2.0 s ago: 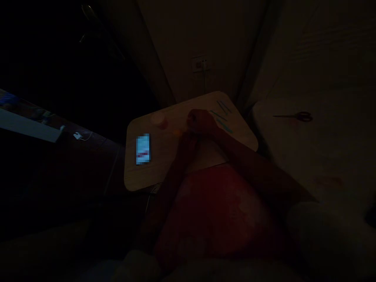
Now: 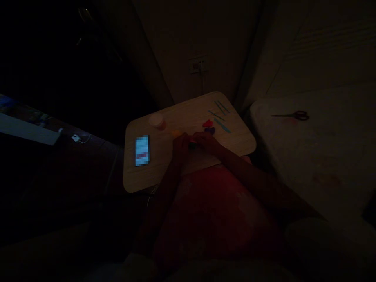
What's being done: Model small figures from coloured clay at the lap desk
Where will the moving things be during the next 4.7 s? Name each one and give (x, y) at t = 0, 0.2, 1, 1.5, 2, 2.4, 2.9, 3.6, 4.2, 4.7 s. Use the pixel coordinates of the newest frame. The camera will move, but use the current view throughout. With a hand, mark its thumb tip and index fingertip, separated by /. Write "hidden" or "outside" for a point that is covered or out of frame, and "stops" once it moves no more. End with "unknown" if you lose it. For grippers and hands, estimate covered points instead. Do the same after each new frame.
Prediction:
left hand: (190, 135)/(188, 144) (187, 133)/(186, 144) (182, 132)/(183, 141) (181, 132)/(183, 137) (191, 135)/(186, 135) (190, 134)/(186, 136) (189, 134)/(187, 137) (189, 134)/(187, 142) (193, 135)/(192, 143) (189, 134)/(189, 142)
right hand: (191, 136)/(197, 143) (192, 134)/(198, 141) (194, 134)/(197, 140) (194, 135)/(195, 139) (191, 133)/(192, 136) (192, 132)/(194, 136) (189, 141)/(190, 139) (189, 141)/(190, 140) (189, 139)/(193, 143) (191, 138)/(193, 140)

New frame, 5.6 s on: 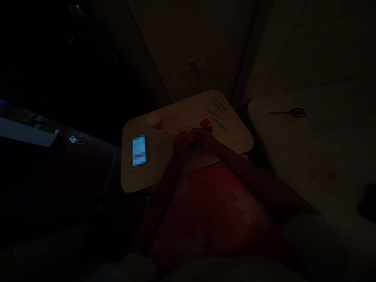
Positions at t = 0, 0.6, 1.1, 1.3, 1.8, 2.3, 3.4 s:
left hand: (191, 134)/(189, 142) (190, 134)/(189, 143) (180, 130)/(183, 139) (185, 132)/(185, 138) (189, 133)/(190, 137) (195, 136)/(190, 141) (190, 133)/(187, 140)

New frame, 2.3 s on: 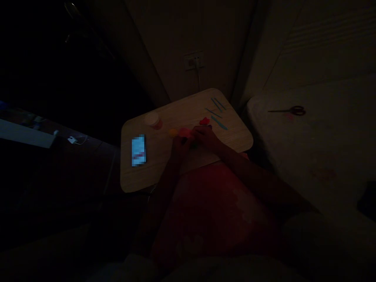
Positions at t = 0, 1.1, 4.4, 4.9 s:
pink-red clay piece: (186, 133) (185, 137) (164, 130) (164, 128)
left hand: (194, 135)/(189, 141) (190, 133)/(187, 140) (163, 133)/(165, 131) (170, 131)/(165, 128)

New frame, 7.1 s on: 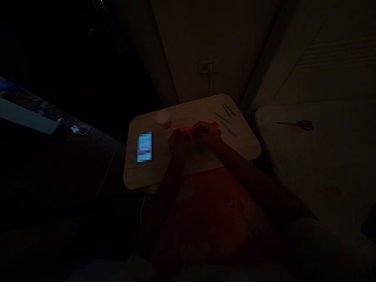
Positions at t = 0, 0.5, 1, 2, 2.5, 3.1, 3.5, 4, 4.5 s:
pink-red clay piece: (187, 131) (192, 133) (197, 131) (202, 135) (200, 134) (198, 137) (198, 138) (200, 135) (200, 135)
left hand: (187, 130)/(186, 132) (192, 131)/(191, 135) (197, 133)/(194, 133) (202, 139)/(200, 141) (204, 140)/(197, 131) (202, 138)/(200, 138) (201, 139)/(199, 141) (203, 141)/(203, 132) (202, 141)/(203, 133)
right hand: (192, 134)/(193, 132) (192, 134)/(195, 135) (195, 133)/(195, 134) (200, 133)/(202, 138) (198, 136)/(196, 139) (200, 135)/(199, 137) (197, 135)/(196, 138) stops

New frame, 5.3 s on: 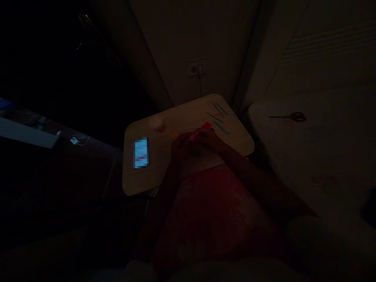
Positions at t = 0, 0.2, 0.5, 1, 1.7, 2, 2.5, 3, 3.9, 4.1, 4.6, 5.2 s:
left hand: (190, 139)/(193, 135) (191, 139)/(193, 136) (193, 139)/(193, 136) (193, 139)/(195, 137) (188, 136)/(193, 140) (193, 138)/(196, 138) (193, 137)/(195, 138) (191, 136)/(191, 144) (197, 140)/(196, 141) (199, 142)/(195, 146) (195, 142)/(196, 149) (193, 138)/(194, 145)

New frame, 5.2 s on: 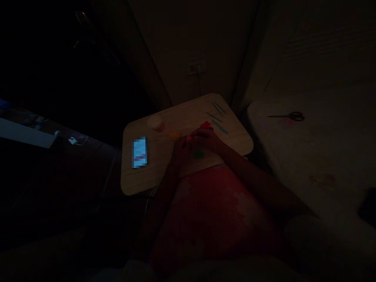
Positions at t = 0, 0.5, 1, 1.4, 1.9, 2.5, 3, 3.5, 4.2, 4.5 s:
left hand: (192, 137)/(193, 145) (192, 138)/(192, 149) (196, 140)/(192, 138) (197, 141)/(195, 131) (193, 140)/(197, 134) (195, 141)/(197, 137) (190, 137)/(195, 139) (192, 138)/(193, 142) (193, 139)/(194, 137) (194, 138)/(192, 140)

